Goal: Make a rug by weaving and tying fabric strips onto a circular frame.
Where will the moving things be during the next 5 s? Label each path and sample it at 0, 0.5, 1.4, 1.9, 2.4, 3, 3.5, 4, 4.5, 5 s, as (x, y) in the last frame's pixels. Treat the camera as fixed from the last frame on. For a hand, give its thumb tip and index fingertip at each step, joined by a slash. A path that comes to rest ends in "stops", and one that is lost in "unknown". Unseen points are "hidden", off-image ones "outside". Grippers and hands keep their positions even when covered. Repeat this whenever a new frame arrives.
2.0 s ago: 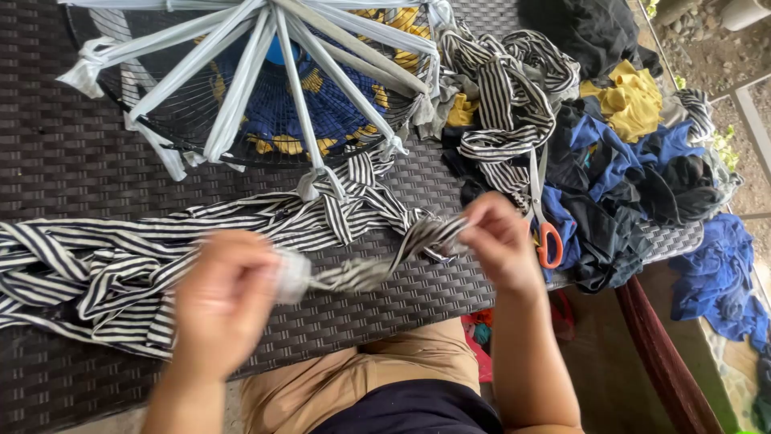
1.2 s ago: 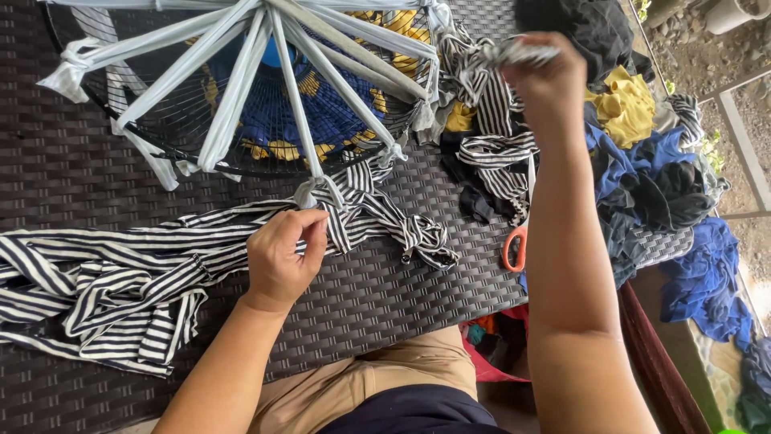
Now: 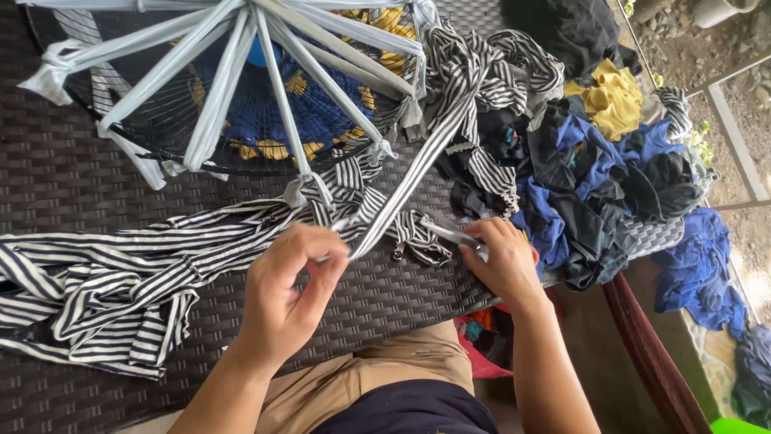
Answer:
orange-handled scissors: (475, 245) (522, 199) (522, 199) (522, 199) (527, 198) (516, 202) (544, 203) (412, 298) (413, 288) (408, 292)
black-and-white striped fabric strip: (416, 169) (367, 208) (289, 303) (272, 234) (220, 258) (243, 260) (226, 266) (228, 264) stops
left hand: (345, 254)/(344, 259) (227, 363)/(227, 348) (231, 317)/(228, 260) (180, 246)/(171, 244) (314, 254)/(313, 243) (372, 219)/(375, 217) (335, 215)/(336, 207) (343, 216)/(344, 207) (364, 222)/(367, 182) (376, 243)/(380, 236)
right hand: (462, 250)/(468, 233) (463, 181)/(503, 143) (344, 270)/(341, 255) (428, 241)/(422, 225) (524, 227)/(541, 208) (519, 242)/(545, 227) (515, 240)/(546, 222) (441, 334)/(405, 328) (449, 332)/(417, 328) (438, 333)/(405, 324)

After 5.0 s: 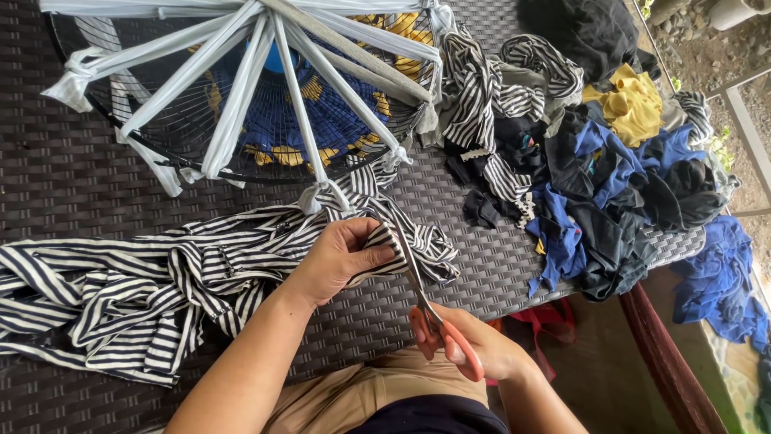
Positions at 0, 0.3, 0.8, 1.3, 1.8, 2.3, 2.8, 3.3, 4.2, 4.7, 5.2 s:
orange-handled scissors: (425, 305) (429, 308) (452, 242) (578, 179) (439, 229) (447, 224) (447, 220) (453, 223) (426, 281) (426, 288) (434, 289)
small striped fabric offcut: hidden hidden (411, 259) (529, 174) stops
left hand: (391, 253)/(394, 246) (396, 256)/(400, 248) (404, 275)/(408, 261) (398, 260)/(404, 247) (398, 252)/(380, 244) (400, 252)/(398, 243) (413, 288)/(408, 260) (405, 257)/(397, 248) (379, 225)/(382, 226) (394, 242)/(394, 243) (392, 239)/(394, 241)
right hand: (454, 347)/(419, 335) (447, 339)/(432, 342) (418, 284)/(423, 269) (539, 194)/(546, 190) (410, 268)/(413, 248) (424, 259)/(422, 257) (424, 249)/(423, 246) (418, 263)/(422, 242) (430, 326)/(434, 301) (434, 331)/(446, 320) (439, 328)/(459, 324)

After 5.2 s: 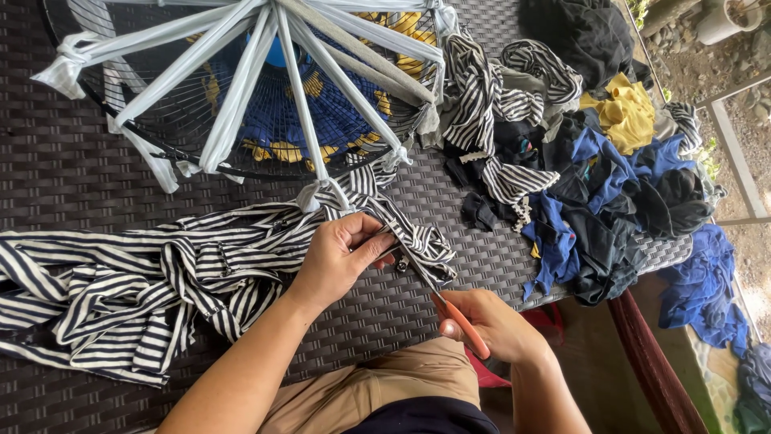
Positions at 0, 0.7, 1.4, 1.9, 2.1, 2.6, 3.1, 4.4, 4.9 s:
orange-handled scissors: (435, 291) (523, 198) (511, 196) stops
black-and-white striped fabric strip: (251, 270) (248, 270) (430, 241) (341, 273) (306, 261) (506, 189) (490, 212) stops
long black-and-white striped fabric strip: hidden hidden hidden hidden hidden (278, 253) (283, 257) (264, 247) (263, 250)
left hand: (390, 239)/(393, 241) (393, 242)/(396, 233) (401, 279)/(397, 249) (288, 252)/(287, 242) (158, 257)/(150, 256) (198, 282)/(169, 266) (210, 256)/(201, 253) (378, 246)/(369, 236) (378, 244)/(382, 226)
right hand: (436, 328)/(455, 324) (524, 218)/(551, 202) (588, 194)/(560, 205) (417, 249)/(420, 238) (364, 263)/(371, 257) (500, 184)/(534, 160) (343, 264)/(360, 247) (384, 253)/(392, 220) (401, 234)/(399, 229)

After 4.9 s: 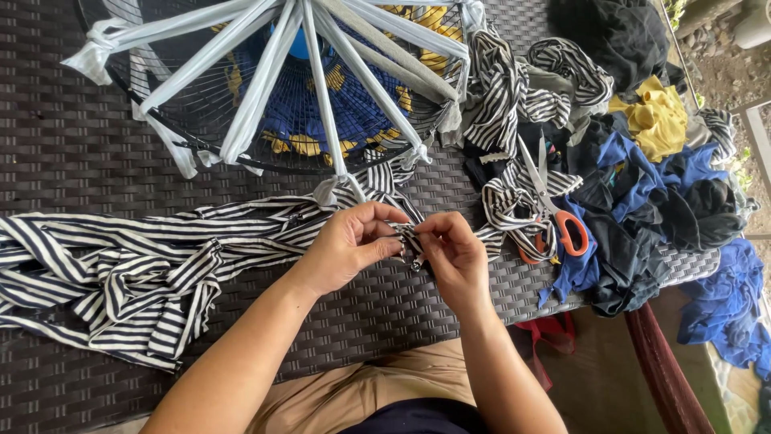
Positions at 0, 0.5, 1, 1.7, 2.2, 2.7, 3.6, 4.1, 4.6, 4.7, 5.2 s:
black-and-white striped fabric strip: (511, 215) (504, 212) (506, 214) (500, 216) (498, 217) (497, 217) (498, 213) stops
left hand: (400, 244)/(405, 226) (398, 244)/(401, 237) (398, 242)/(395, 235) (396, 240)/(393, 232) (405, 244)/(399, 229) (395, 236)/(386, 233) (392, 241)/(386, 238) (403, 241)/(387, 239) (398, 247)/(395, 243) (398, 249)/(394, 244) (388, 215)/(377, 208)
right hand: (423, 236)/(422, 230) (415, 242)/(409, 225) (421, 241)/(426, 235) (413, 242)/(409, 246) (417, 235)/(412, 235) (426, 231)/(437, 224) (437, 223)/(433, 226) (420, 234)/(418, 233) (436, 225)/(437, 225) (437, 225)/(432, 224) (420, 237)/(424, 237)

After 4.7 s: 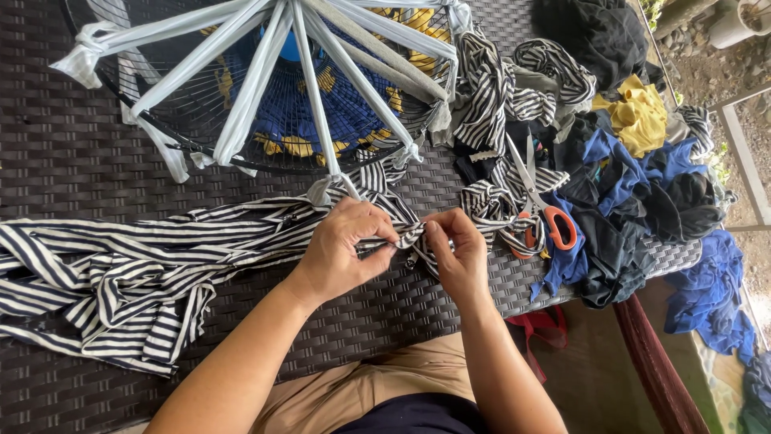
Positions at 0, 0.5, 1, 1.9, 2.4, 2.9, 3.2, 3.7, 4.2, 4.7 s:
black-and-white striped fabric strip: (490, 210) (489, 209) (491, 213) (488, 229) (489, 230) (408, 225) (377, 204) (398, 251) (359, 200) (404, 248)
long black-and-white striped fabric strip: (277, 244) (273, 244) (275, 246) (277, 245) (276, 249) (314, 241) (320, 234) (314, 240) (315, 235) (284, 227)
left hand: (394, 249)/(389, 243) (383, 215)/(372, 208) (392, 234)/(391, 236) (386, 236)/(380, 238) (398, 247)/(417, 237) (257, 207)/(267, 219) (26, 179)/(88, 198) (216, 173)/(218, 162) (238, 177)/(238, 172) (393, 272)/(392, 245)
right hand: (431, 224)/(427, 223) (415, 237)/(419, 236) (419, 236)/(422, 237) (402, 246)/(411, 233) (415, 241)/(425, 234) (534, 237)/(537, 236) (544, 224)/(543, 223) (454, 245)/(456, 240) (463, 244)/(463, 237) (410, 257)/(401, 239)

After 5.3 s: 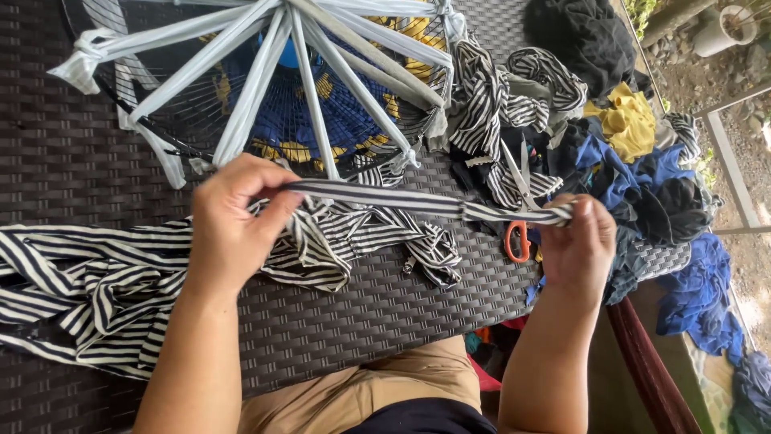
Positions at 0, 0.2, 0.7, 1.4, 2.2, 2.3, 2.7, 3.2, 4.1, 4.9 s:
black-and-white striped fabric strip: (379, 197) (403, 259) (384, 247) (388, 242) (385, 242) (387, 242) (386, 243) (390, 248) (429, 256) (414, 253)
long black-and-white striped fabric strip: (313, 251) (247, 236) (270, 227) (281, 224) (280, 226) (280, 225) (281, 226) (278, 227) (266, 245) (267, 250)
left hand: (301, 190)/(295, 185) (366, 246)/(362, 238) (378, 238)/(380, 222) (387, 240)/(390, 208) (382, 231)/(381, 198) (385, 233)/(384, 200) (386, 239)/(380, 200) (387, 238)/(379, 207) (386, 236)/(387, 231) (391, 241)/(391, 246)
right hand: (578, 202)/(561, 204) (612, 196)/(607, 208) (410, 237)/(407, 228) (394, 230)/(397, 224) (394, 231)/(401, 225) (396, 229)/(400, 224) (398, 236)/(399, 232) (394, 256)/(410, 214) (604, 203)/(577, 221) (452, 239)/(454, 215)

